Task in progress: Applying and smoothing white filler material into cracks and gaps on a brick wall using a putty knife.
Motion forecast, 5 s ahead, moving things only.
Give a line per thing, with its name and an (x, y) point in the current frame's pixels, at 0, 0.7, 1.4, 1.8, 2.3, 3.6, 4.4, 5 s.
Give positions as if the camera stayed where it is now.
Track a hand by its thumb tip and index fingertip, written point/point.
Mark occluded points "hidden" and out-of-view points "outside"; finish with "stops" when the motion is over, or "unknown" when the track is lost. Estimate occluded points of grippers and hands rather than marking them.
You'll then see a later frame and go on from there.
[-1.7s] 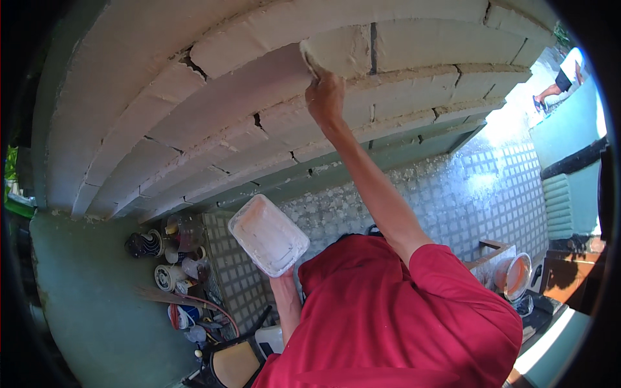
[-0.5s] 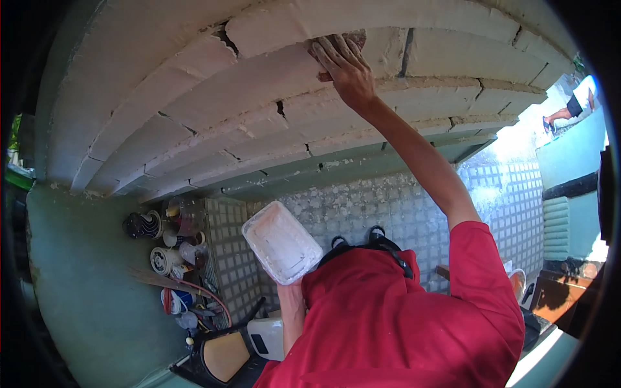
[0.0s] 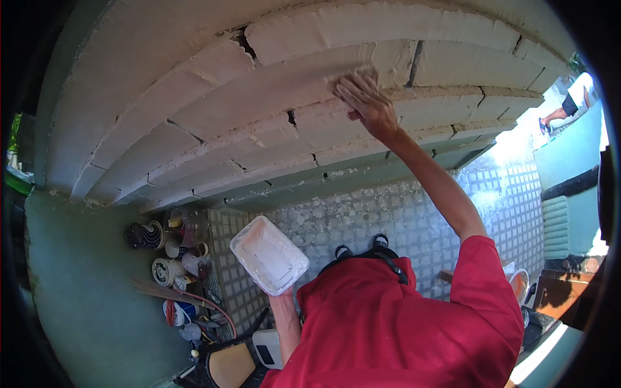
white plastic filler tub: (269, 255) (270, 246) (275, 237) (273, 235) hidden (265, 241) (262, 231) (263, 232)
putty knife: (352, 82) (369, 94) (360, 97) (360, 67) (363, 86) (357, 84) (322, 78) (319, 76)
left hand: (248, 258)/(256, 237) (247, 249)/(256, 228) (251, 239)/(261, 218) (251, 238)/(261, 217) unknown
right hand: (348, 111)/(338, 87) (371, 108)/(371, 87) (357, 89)/(350, 92) (354, 58)/(345, 59) (359, 77)/(353, 76) (356, 112)/(355, 80) (323, 99)/(319, 70) (319, 96)/(308, 67)

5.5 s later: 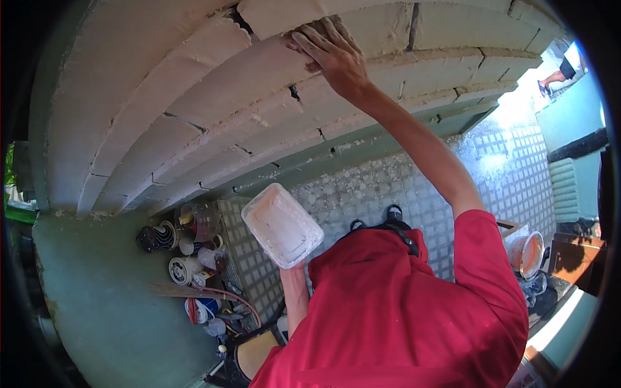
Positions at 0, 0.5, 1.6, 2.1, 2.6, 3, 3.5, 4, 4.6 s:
white plastic filler tub: hidden hidden (268, 233) (268, 218) (266, 223) (265, 235) (259, 240) (262, 228) (264, 230)
putty knife: (315, 32) (336, 76) (339, 85) (320, 41) (304, 46) (352, 54) (364, 56) (286, 67) (274, 59)
right hand: (306, 64)/(295, 34) (328, 97)/(317, 77) (336, 85)/(336, 82) (303, 48)/(307, 39) (288, 59)/(287, 56) (351, 73)/(349, 70) (361, 66)/(356, 72) (300, 84)/(292, 73) (280, 80)/(269, 60)

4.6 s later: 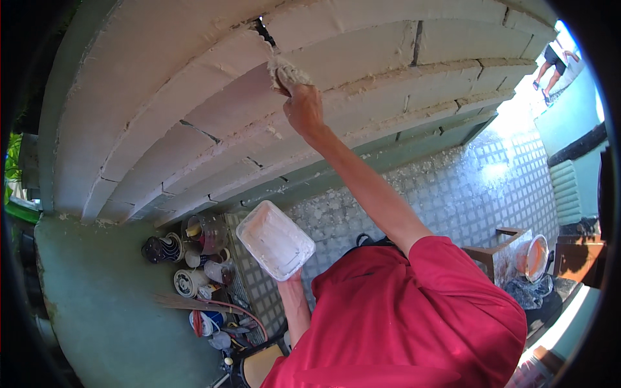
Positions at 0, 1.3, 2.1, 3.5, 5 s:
white plastic filler tub: (276, 241) (290, 244) (260, 247) (266, 239) (253, 245)
putty knife: (287, 74) (319, 110) (325, 100) (346, 67) (358, 71)
left hand: (254, 244)/(261, 223) (261, 256)/(269, 230) (239, 252)/(247, 230) (244, 244)/(251, 223) (234, 248)/(241, 228)
right hand: (293, 94)/(282, 75) (318, 108)/(313, 109) (320, 96)/(317, 93) (341, 81)/(347, 64) (350, 85)/(347, 91)

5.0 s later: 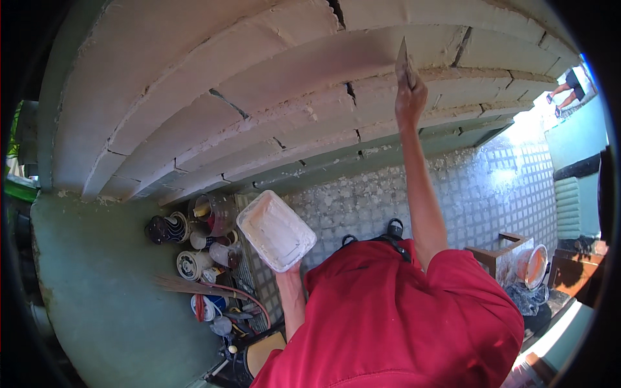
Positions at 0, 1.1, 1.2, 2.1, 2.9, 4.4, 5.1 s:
white plastic filler tub: (277, 231) (267, 241) (265, 240) (280, 231) (272, 241) (271, 246) (261, 249)
putty knife: (404, 63) (307, 92) (316, 92) (338, 73) (341, 55) (349, 52) (354, 53)
left hand: (255, 233)/(264, 212) (246, 245)/(255, 224) (243, 243)/(253, 222) (257, 233)/(267, 212) (250, 244)/(260, 221) (250, 249)/(258, 228) (242, 253)/(250, 232)
right hand: (394, 76)/(390, 81) (313, 106)/(305, 86) (324, 103)/(319, 86) (336, 92)/(331, 66) (339, 80)/(325, 57) (353, 70)/(350, 54) (358, 71)/(354, 57)

